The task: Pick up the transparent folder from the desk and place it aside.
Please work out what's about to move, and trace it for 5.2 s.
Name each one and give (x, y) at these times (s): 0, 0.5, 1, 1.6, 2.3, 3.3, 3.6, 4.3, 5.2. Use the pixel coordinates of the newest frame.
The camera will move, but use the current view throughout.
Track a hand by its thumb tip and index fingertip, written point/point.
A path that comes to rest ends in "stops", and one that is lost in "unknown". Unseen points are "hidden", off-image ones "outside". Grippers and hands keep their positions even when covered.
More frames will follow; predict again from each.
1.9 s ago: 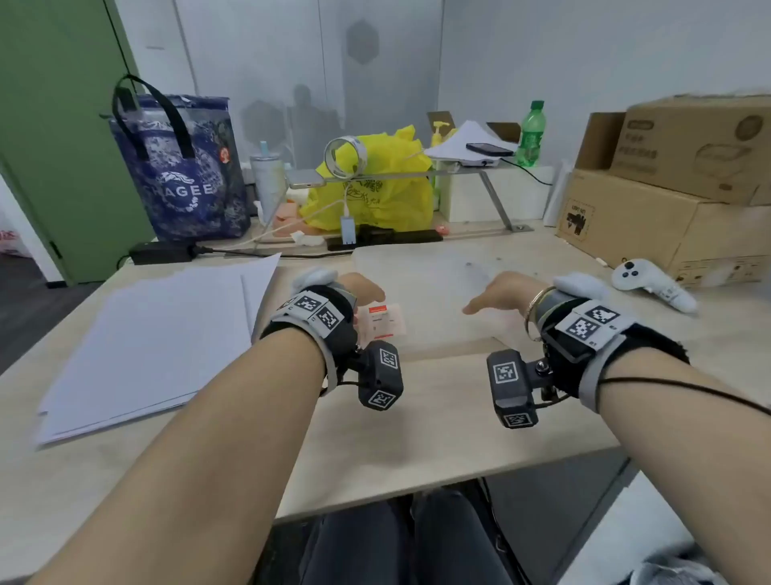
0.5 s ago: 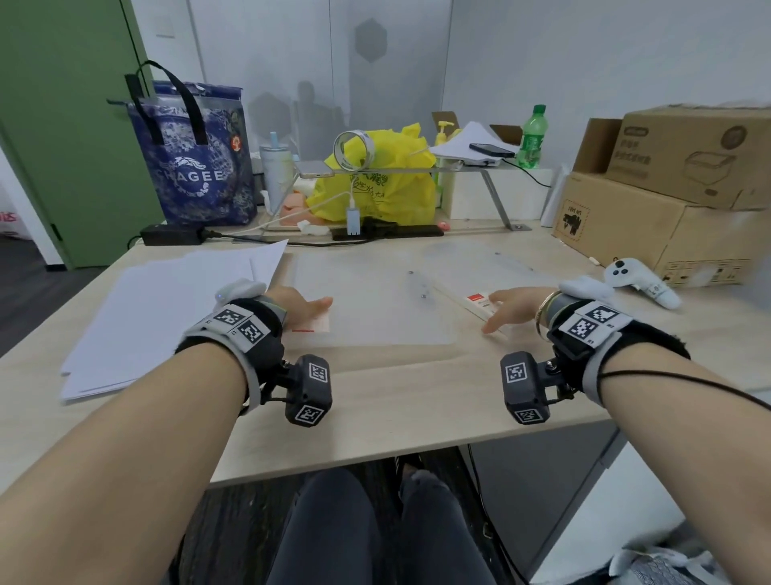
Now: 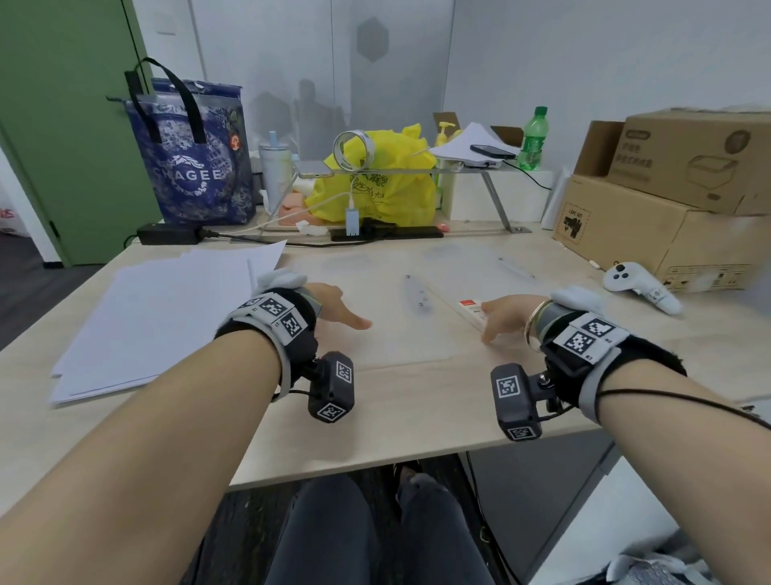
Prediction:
transparent plastic folder: (373, 308) (381, 294) (392, 291) (391, 289) (387, 294) (479, 275) (493, 281) (460, 237) (361, 282)
transparent plastic folder: (488, 283) (493, 272) (520, 258) (532, 268) stops
left hand: (367, 320)/(334, 289) (386, 318)/(351, 288) (396, 316)/(361, 286) (376, 311)/(350, 289) (357, 316)/(332, 301) (449, 297)/(428, 306) (479, 301)/(452, 299) (470, 217)/(451, 253) (275, 276)/(288, 270)
right hand: (485, 336)/(489, 308) (463, 313)/(479, 298) (494, 292)/(510, 283) (473, 284)/(487, 273) (434, 313)/(451, 311) (536, 275)/(555, 252) (551, 276)/(572, 257) (508, 157)/(501, 169) (377, 256)/(385, 257)

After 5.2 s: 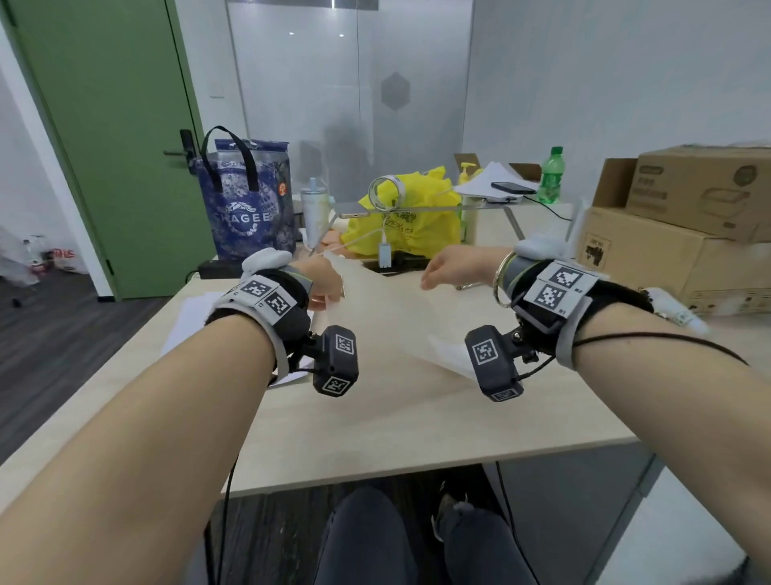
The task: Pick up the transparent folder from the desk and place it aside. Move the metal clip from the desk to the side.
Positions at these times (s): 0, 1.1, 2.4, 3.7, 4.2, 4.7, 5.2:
transparent plastic folder: (404, 308) (430, 316) (403, 331) (412, 321) (415, 316) (407, 300) (379, 304)
left hand: (330, 303)/(342, 298) (344, 342)/(318, 341) (365, 366)/(330, 360) (370, 363)/(338, 350) unknown
right hand: (419, 285)/(424, 286) (457, 360)/(464, 323) (412, 359)/(451, 343) (414, 362)/(448, 339) (413, 369)/(441, 335) (404, 366)/(422, 330) (384, 322)/(411, 310)

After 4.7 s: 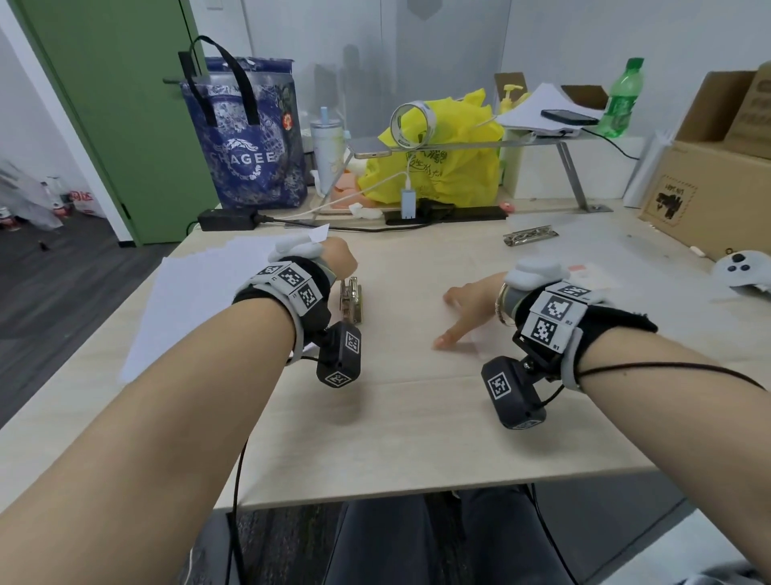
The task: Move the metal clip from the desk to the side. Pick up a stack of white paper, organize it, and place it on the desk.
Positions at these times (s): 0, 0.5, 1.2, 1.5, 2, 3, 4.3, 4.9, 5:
transparent plastic folder: (446, 296) (403, 305) stops
stack of white paper: (211, 289) (211, 289) (236, 301) (239, 307) (239, 308) (278, 296) (412, 212) (446, 198) (446, 199)
left hand: (348, 262)/(340, 265) (323, 262)/(315, 280) (220, 325)/(178, 325) (221, 336)/(172, 332) (230, 336)/(183, 328) (239, 321)/(201, 321) (353, 240)/(358, 225) (386, 208)/(373, 190) (382, 206)/(370, 182)
right hand: (430, 347)/(451, 299) (406, 293)/(439, 276) (274, 306)/(293, 289) (264, 322)/(285, 302) (255, 318)/(266, 289) (342, 261)/(345, 263) (480, 239)/(482, 231) (515, 194)/(525, 162) (520, 193)/(524, 163)

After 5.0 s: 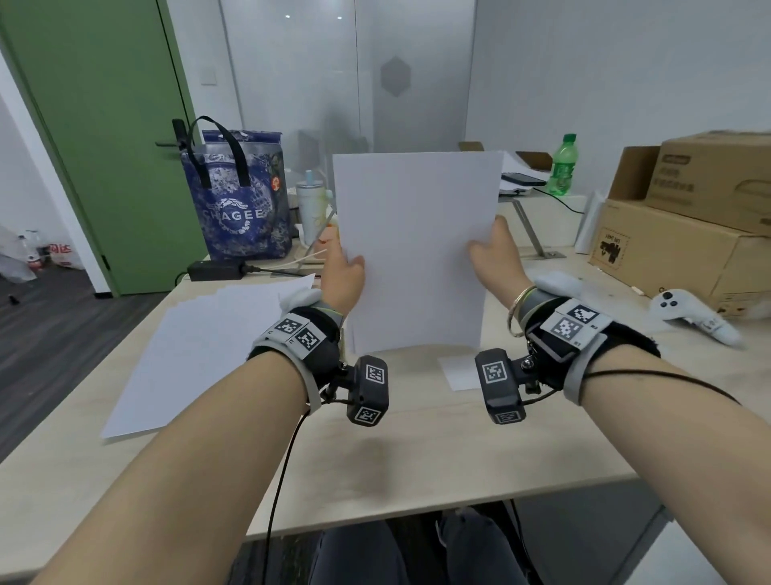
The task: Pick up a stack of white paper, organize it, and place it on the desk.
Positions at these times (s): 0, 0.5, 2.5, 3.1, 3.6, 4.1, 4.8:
stack of white paper: (416, 251) (420, 250) (395, 339) stops
left hand: (360, 258)/(350, 237) (358, 256)/(356, 243) (324, 312)/(328, 319) (327, 314)/(325, 326) (334, 329)/(331, 331) (332, 359)/(315, 358) (337, 365)/(308, 362)
right hand: (476, 245)/(478, 221) (475, 247)/(482, 230) (442, 315)/(439, 317) (442, 327)/(443, 333) (442, 332)/(447, 328) (443, 325)/(445, 332) (449, 322)/(451, 330)

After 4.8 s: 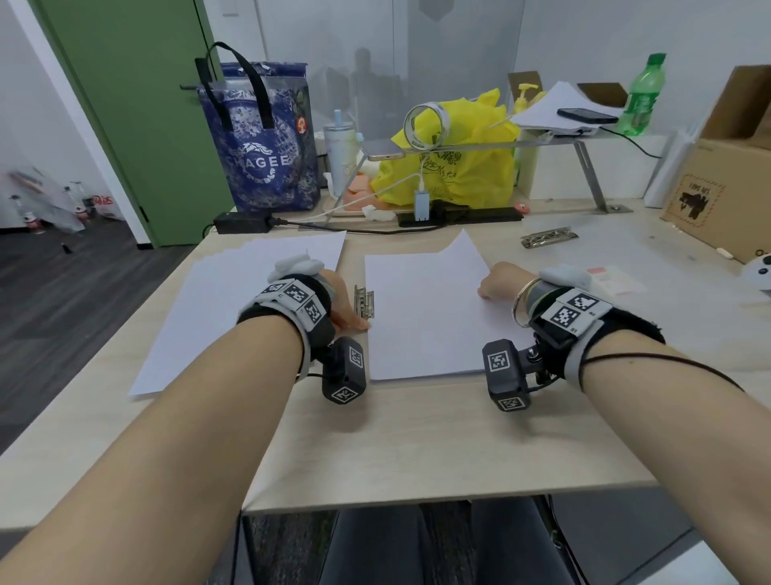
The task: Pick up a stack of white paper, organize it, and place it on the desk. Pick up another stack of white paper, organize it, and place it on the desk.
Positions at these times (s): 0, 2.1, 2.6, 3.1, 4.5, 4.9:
stack of white paper: (431, 309) (440, 290) stops
stack of white paper: (223, 296) (239, 311) (222, 305) (222, 272) (468, 307) (455, 296)
left hand: (368, 329)/(338, 325) (207, 316)/(175, 318) (167, 295)/(175, 295) (152, 283)/(161, 272) (382, 291)/(371, 293) unknown
right hand: (496, 286)/(498, 296) (279, 310)/(289, 301) (272, 320)/(291, 310) (282, 314)/(306, 295) (561, 300)/(559, 289) (545, 295)/(532, 287)

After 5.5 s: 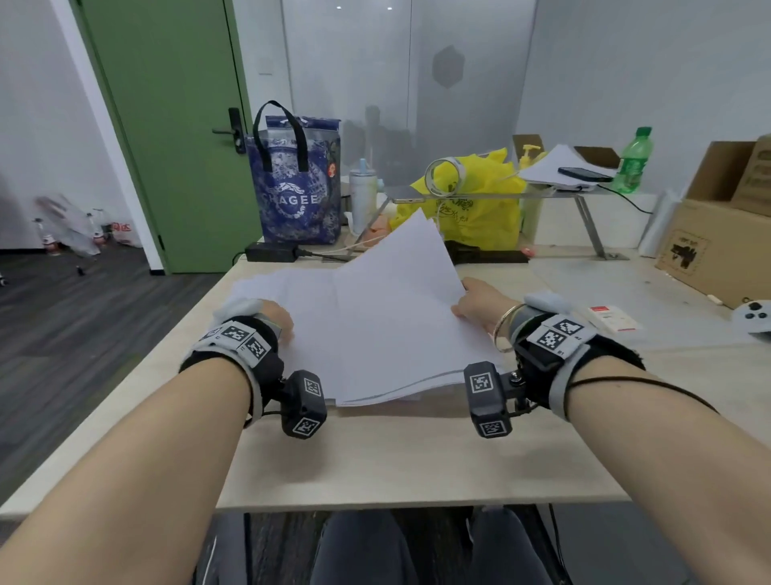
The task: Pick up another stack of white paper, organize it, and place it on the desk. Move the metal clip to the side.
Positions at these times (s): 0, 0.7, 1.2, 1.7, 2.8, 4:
transparent plastic folder: (506, 362) (474, 344) stops
metal lever clip: (557, 278) (557, 278) (460, 292) (457, 294) (449, 296) (467, 294)
stack of white paper: (398, 320) (366, 315) (386, 325) (369, 318) stops
left hand: (291, 310)/(275, 313) (299, 310)/(287, 308) (372, 302)/(330, 282) (470, 317)/(435, 290) (456, 330)/(433, 317) (470, 328)/(437, 305)
right hand: (459, 308)/(453, 299) (419, 315)/(421, 314) (472, 281)/(466, 289) (471, 293)/(464, 291) (447, 296)/(450, 294) (480, 281)/(481, 272)

